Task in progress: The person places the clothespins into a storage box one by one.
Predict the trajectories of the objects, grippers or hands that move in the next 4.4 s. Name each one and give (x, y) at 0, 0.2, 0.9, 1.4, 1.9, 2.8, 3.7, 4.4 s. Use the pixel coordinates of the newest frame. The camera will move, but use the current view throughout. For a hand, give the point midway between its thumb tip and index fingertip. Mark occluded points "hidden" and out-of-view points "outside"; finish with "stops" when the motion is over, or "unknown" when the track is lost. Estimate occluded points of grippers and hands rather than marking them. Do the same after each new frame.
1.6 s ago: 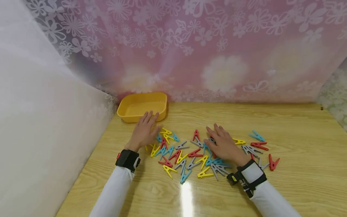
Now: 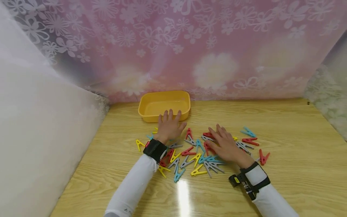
yellow plastic storage box: (164, 105) (168, 105) (183, 105) (184, 106) (183, 106) (187, 108) (190, 112) (195, 113)
right hand: (211, 135) (213, 134) (216, 132) (209, 118) (201, 116) (211, 111) (213, 102) (213, 96)

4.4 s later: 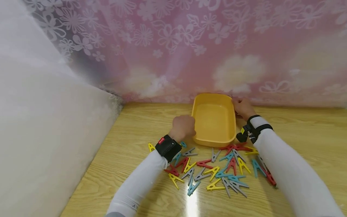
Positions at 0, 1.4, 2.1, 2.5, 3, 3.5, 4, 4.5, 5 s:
blue clothespin: (277, 147) (277, 147) (277, 147) (277, 147) (277, 147) (277, 147) (273, 140) (271, 136) (243, 118)
left hand: (193, 131) (193, 110) (197, 114) (198, 115) (198, 115) stops
right hand: (234, 102) (258, 122) (270, 129) (278, 129) (288, 132) (275, 137) (271, 140) (267, 131) (242, 114)

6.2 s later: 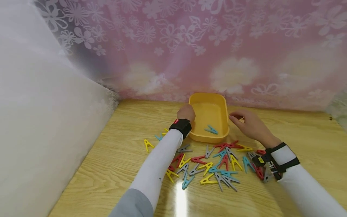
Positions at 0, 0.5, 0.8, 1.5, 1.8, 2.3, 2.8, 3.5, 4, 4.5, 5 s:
red clothespin: (280, 173) (280, 173) (280, 173) (280, 173) (280, 171) (272, 154) (236, 121) (218, 131) (210, 132) stops
right hand: (231, 117) (262, 128) (274, 137) (284, 165) (284, 168) (272, 150) (238, 119) (220, 130) (238, 123) (261, 135) (270, 151)

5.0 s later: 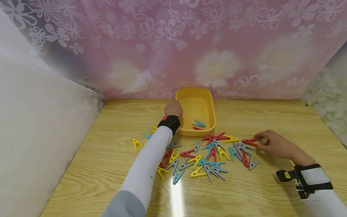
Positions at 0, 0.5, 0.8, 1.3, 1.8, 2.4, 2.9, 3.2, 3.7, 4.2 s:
red clothespin: (250, 142) (250, 140) (245, 132) (224, 113) (205, 110) (200, 118) stops
right hand: (256, 143) (254, 142) (248, 135) (228, 117) (209, 113) (229, 116) (241, 130) (250, 141) (255, 154) (257, 159)

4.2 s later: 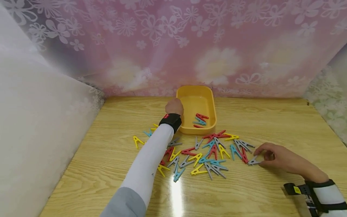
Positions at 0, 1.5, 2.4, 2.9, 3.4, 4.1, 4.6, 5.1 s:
gray clothespin: (254, 161) (192, 124) stops
gray clothespin: (246, 145) (246, 145) (246, 145) (246, 145) (247, 143) (222, 116) (197, 123) (197, 123)
right hand: (258, 158) (197, 119) (239, 126) (250, 145) (253, 147) (228, 121) (212, 117) (229, 124)

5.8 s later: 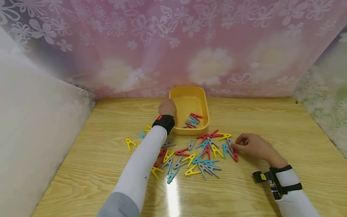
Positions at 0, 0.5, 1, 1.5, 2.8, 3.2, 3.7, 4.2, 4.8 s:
gray clothespin: (231, 143) (232, 144) (235, 143) (227, 125) (198, 115) (198, 115) (198, 115) (198, 115) hidden
red clothespin: (235, 156) (235, 156) (235, 156) (235, 156) (235, 156) (235, 156) (235, 160) (231, 140) (197, 113)
right hand: (235, 145) (236, 149) (236, 149) (227, 130) (235, 133) (239, 149) (238, 156) (238, 143) (204, 118)

